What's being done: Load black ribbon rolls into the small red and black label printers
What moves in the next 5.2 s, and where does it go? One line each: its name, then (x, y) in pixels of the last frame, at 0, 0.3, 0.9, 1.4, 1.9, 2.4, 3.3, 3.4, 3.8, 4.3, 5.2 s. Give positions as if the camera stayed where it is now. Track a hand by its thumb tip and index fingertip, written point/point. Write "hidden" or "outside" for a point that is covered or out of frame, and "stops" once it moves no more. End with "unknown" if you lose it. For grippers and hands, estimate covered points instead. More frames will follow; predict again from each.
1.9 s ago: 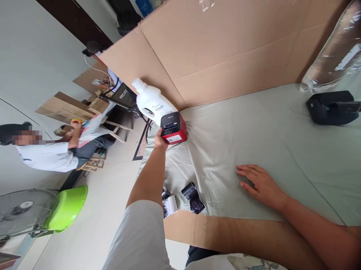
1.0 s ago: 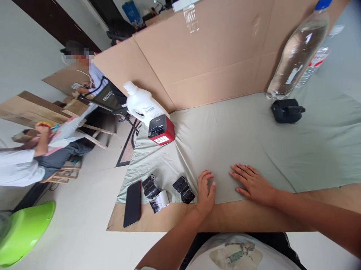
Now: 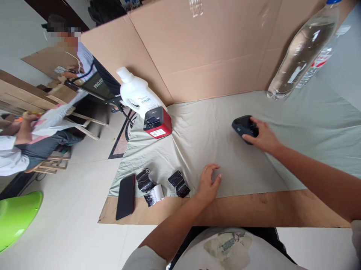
small black label printer: (245, 128) (216, 162) (215, 163) (216, 165) (216, 165) (217, 165) (218, 164) (217, 163) (217, 160) (219, 161) (219, 158)
left hand: (220, 174)/(219, 167) (216, 163)/(207, 151) (213, 168)/(206, 154) (206, 161)/(206, 156) (207, 163)/(210, 149) (207, 164)/(209, 149) (207, 164)/(209, 150) (207, 164)/(209, 150) (207, 163)/(209, 150) (219, 160)/(217, 156) (223, 161)/(218, 158)
right hand: (243, 135)/(251, 118) (215, 178)/(219, 154) (215, 167)/(222, 146) (217, 168)/(221, 148) (217, 169)/(220, 148) (221, 166)/(224, 146) (218, 147)/(220, 139) (218, 141)/(221, 138) (229, 140)/(226, 144) (226, 148)/(225, 149) (226, 148)/(224, 149)

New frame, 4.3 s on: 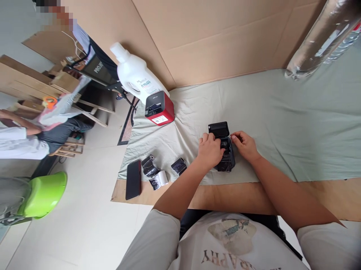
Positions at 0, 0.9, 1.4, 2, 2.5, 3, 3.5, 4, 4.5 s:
small black label printer: (223, 149) (223, 144) (223, 146) (222, 146) (230, 174) (227, 179) (228, 179) (228, 188) (228, 185)
black ribbon roll: (224, 146) (225, 144) (221, 151) (184, 230) (173, 193) (175, 187) stops
black ribbon roll: (149, 164) (149, 164) (149, 164) (149, 164) (149, 164) (149, 165) (150, 165) (212, 213) (229, 191)
left hand: (223, 148)/(221, 144) (227, 149)/(222, 146) (225, 152)/(218, 146) (193, 234)/(185, 216) (177, 194)/(174, 185) (157, 165)/(158, 158) (147, 163)/(147, 155) (219, 243)/(217, 206) (233, 196)/(236, 189)
right hand: (231, 135)/(230, 137) (231, 136)/(229, 137) (230, 135)/(229, 137) (220, 173)/(223, 151) (229, 201)/(232, 182) (230, 205)/(228, 183) (231, 208)/(228, 184) (227, 229)/(224, 205) (236, 213)/(237, 199)

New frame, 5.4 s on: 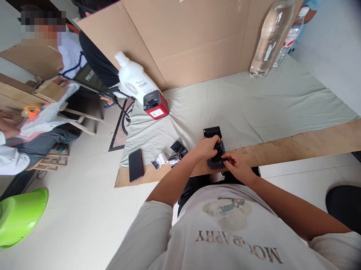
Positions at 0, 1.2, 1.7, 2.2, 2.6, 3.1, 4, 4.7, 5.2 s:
red and black label printer: (156, 105) (156, 105) (156, 105) (156, 105) (156, 105) (156, 103) (214, 125) (218, 128) (218, 130)
small black label printer: (215, 149) (216, 154) (215, 154) (217, 135) (256, 87) (255, 85) (258, 87) stops
left hand: (215, 151)/(220, 144) (210, 156)/(213, 147) (209, 161)/(211, 148) (206, 155)/(207, 148) (209, 155)/(212, 154) (164, 103)/(141, 102) (224, 137)/(199, 121) (205, 136)/(199, 127) (207, 135)/(198, 122)
right hand: (225, 161)/(221, 158) (219, 167)/(218, 147) (215, 168)/(216, 146) (219, 144)/(218, 125) (249, 94)/(259, 81) (242, 97)/(248, 82) (226, 106)/(213, 108) (224, 118)/(222, 118) (220, 139)/(222, 136)

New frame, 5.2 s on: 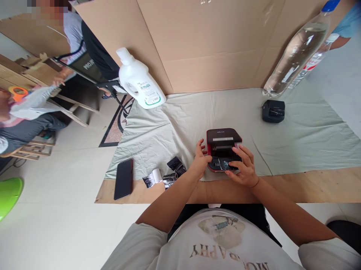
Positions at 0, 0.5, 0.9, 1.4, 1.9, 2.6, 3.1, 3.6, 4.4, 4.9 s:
black ribbon roll: (169, 179) (169, 179) (169, 179) (169, 179) (169, 179) (204, 172) (224, 150) (223, 148) hidden hidden
black ribbon roll: hidden (223, 149) (225, 148) (202, 148) (144, 170) (143, 166) stops
left hand: (211, 160)/(203, 140) (215, 147)/(221, 141) (224, 148)/(225, 149) (204, 154)/(204, 144) (146, 172)/(148, 162) (201, 179)/(210, 171) (221, 149)/(222, 147) (223, 135)/(220, 122) (212, 158)/(215, 149) (212, 158)/(213, 149)
right hand: (226, 168)/(229, 165) (225, 178)/(232, 159) (227, 175)/(232, 159) (226, 177)/(235, 155) (225, 174)/(234, 156) (226, 169)/(232, 160) (226, 170)/(233, 158) (226, 169)/(231, 159) (223, 168)/(238, 151) (223, 168)/(238, 151)

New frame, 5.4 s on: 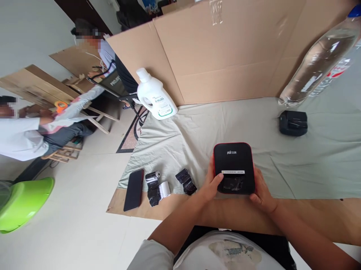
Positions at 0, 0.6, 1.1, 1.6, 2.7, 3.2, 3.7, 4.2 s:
red and black label printer: (234, 168) (178, 118) stops
small black label printer: (293, 123) (293, 123) (293, 123) (291, 120) (229, 160) stops
left hand: (221, 171)/(216, 155) (169, 115)/(172, 115) (180, 125)/(177, 122) (224, 171)/(227, 172) (217, 155)/(225, 153) (217, 153)/(224, 157) (218, 154)/(225, 158) (215, 156)/(219, 152)
right hand: (251, 195)/(249, 165) (239, 188)/(236, 166) (237, 180)/(234, 168) (275, 126)/(297, 112) (226, 167)/(240, 143) (224, 172)/(239, 144) (238, 152)/(236, 145) (237, 140)/(241, 152)

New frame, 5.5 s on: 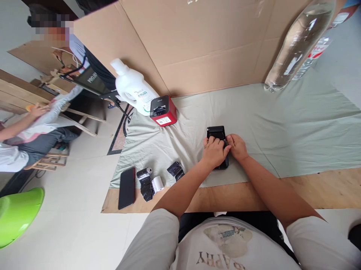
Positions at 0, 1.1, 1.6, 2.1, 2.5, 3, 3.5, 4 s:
black ribbon roll: (221, 145) hidden (155, 166) stops
black ribbon roll: (175, 170) (175, 170) (179, 171) (219, 149) (219, 147) hidden hidden hidden
left hand: (233, 146)/(227, 150) (163, 157)/(158, 161) (179, 171)/(182, 166) (218, 150)/(221, 144) (219, 149)/(220, 143) (221, 159)/(214, 141) (214, 159)/(217, 147) (199, 155)/(203, 146)
right hand: (228, 135)/(225, 141) (226, 136)/(225, 139) (225, 137)/(225, 139) (225, 137)/(224, 140) (226, 137)/(223, 133) (231, 140)/(224, 136) (215, 156)/(215, 153) (211, 167)/(208, 146)

